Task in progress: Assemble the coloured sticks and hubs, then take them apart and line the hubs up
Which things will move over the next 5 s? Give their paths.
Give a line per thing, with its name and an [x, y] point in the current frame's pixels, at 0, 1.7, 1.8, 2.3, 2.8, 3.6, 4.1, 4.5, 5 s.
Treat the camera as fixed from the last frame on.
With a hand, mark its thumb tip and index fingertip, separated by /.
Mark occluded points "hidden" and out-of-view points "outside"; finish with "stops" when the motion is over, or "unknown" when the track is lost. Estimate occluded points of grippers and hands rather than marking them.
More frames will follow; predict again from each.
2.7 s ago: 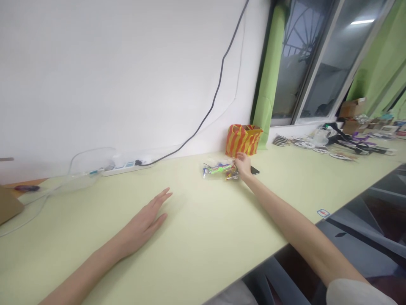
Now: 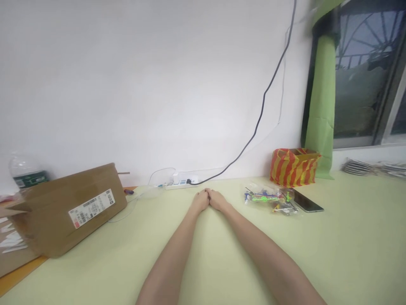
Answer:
clear plastic bag: [261, 197] [261, 197] [261, 197] [261, 197] [261, 197] [261, 197] [261, 197] [261, 197] [235, 193]
right hand: [211, 198]/[205, 190] [210, 198]/[204, 190] [210, 197]/[204, 190] [210, 198]/[204, 191] [210, 198]/[204, 190] [210, 197]/[205, 190] [217, 192]/[217, 181] [229, 190]/[232, 177] [218, 193]/[214, 191]

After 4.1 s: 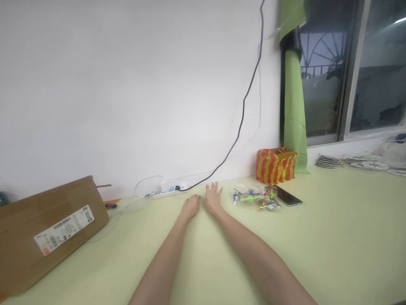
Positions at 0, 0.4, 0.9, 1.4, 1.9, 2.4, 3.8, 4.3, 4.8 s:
clear plastic bag: [249, 196] [249, 196] [225, 196] [229, 194] [211, 201] [213, 196] [212, 178] [228, 165] [239, 156]
left hand: [203, 204]/[201, 198] [203, 204]/[202, 198] [200, 202]/[202, 193] [199, 202]/[204, 191] [203, 196]/[204, 191] [206, 201]/[207, 199] [200, 190]/[203, 195] [203, 196]/[205, 195] [202, 195]/[203, 193]
right hand: [207, 197]/[207, 186] [219, 193]/[221, 181] [208, 197]/[204, 197] [217, 194]/[216, 191] [214, 189]/[212, 184] [218, 189]/[218, 191] [204, 162]/[205, 164] unknown

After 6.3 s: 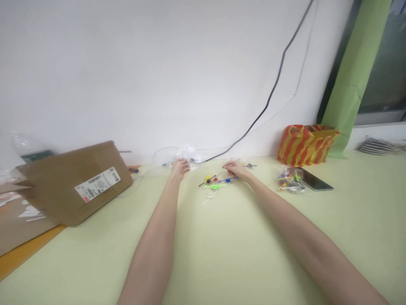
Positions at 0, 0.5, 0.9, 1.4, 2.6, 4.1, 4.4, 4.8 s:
clear plastic bag: [187, 161] [179, 177] hidden hidden hidden hidden hidden hidden
clear bag of coloured sticks and hubs: [244, 164] [237, 165] [244, 163] [254, 164] [254, 165] hidden [251, 164] [251, 163]
right hand: [224, 168]/[223, 169] [238, 165]/[234, 164] [242, 168]/[239, 164] [250, 164]/[249, 161] [266, 173]/[265, 170] unknown

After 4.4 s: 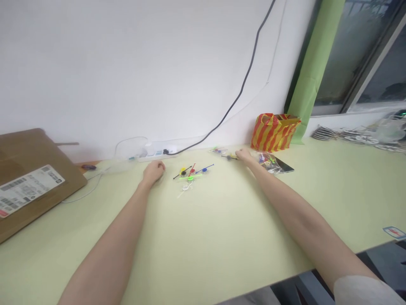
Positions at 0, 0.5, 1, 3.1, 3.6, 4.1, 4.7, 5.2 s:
clear bag of coloured sticks and hubs: [226, 154] [226, 153] [229, 146] [237, 160] [250, 139] [255, 147] [253, 150] [254, 153]
right hand: [233, 152]/[235, 153] [234, 149]/[237, 148] [238, 136]/[240, 134] [250, 144]/[247, 144] [257, 117]/[250, 117] [252, 127]/[247, 127] [247, 137]/[243, 136] [246, 139]/[242, 138]

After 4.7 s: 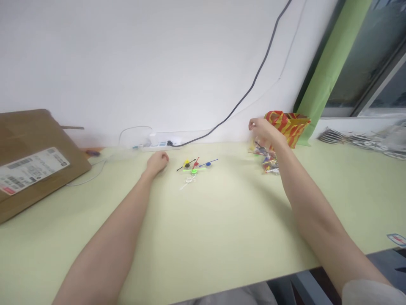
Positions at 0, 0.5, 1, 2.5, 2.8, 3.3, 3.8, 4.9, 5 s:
clear plastic bag: hidden hidden hidden [160, 165] [165, 152] [168, 156] stops
clear bag of coloured sticks and hubs: [259, 147] [260, 151] [254, 164] [251, 166] stops
blue hub: [208, 164] [208, 164] [208, 164] [207, 164] [207, 164] [214, 157] [221, 150] [195, 167] [195, 168]
blue stick: [213, 161] [213, 161] [213, 161] [202, 162] [202, 163] [206, 160] [216, 145] hidden hidden
green hub with green stick: [194, 171] [194, 171] [194, 171] [194, 171] [194, 171] [197, 171] hidden [224, 164] [224, 164]
left hand: [165, 160]/[168, 161] [165, 160]/[168, 161] [164, 159]/[168, 161] [166, 154]/[168, 155] [174, 124]/[179, 129] [202, 175]/[202, 165] unknown
right hand: [254, 133]/[249, 132] [253, 136]/[248, 134] [249, 140]/[246, 142] [208, 159]/[207, 162] [206, 159]/[207, 161] [211, 160]/[210, 162] [221, 149]/[218, 148] [199, 171]/[196, 169] [198, 172]/[196, 170]

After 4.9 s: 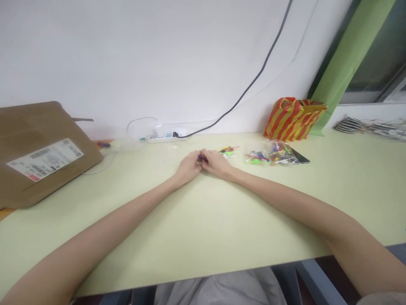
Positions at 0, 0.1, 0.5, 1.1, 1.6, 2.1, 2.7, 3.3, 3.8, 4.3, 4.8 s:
blue hub: [200, 158] [200, 158] [203, 162] [197, 158] [196, 169] [196, 182] [196, 182] [196, 182] [196, 182] [196, 182] hidden
blue stick: hidden hidden hidden hidden [211, 152] [209, 150] [206, 159] [194, 149] [195, 152] stops
white hub with white stick: hidden hidden hidden hidden hidden hidden hidden hidden [220, 158] [210, 173] [205, 168]
left hand: [201, 165]/[205, 160] [200, 166]/[206, 161] [200, 167]/[206, 164] [199, 162]/[202, 160] [208, 175]/[211, 177] [199, 164]/[203, 163] [203, 166]/[209, 165] [194, 163]/[197, 157] [191, 163]/[200, 157] [206, 175]/[204, 173] [204, 174]/[208, 170]
right hand: [204, 161]/[201, 159] [204, 163]/[202, 160] [204, 164]/[200, 161] [202, 160]/[202, 158] [207, 152]/[206, 155] [209, 154]/[204, 150] [206, 152]/[204, 150] [219, 150]/[212, 148] [227, 160]/[227, 158] [211, 172]/[212, 173] [209, 173]/[207, 167]

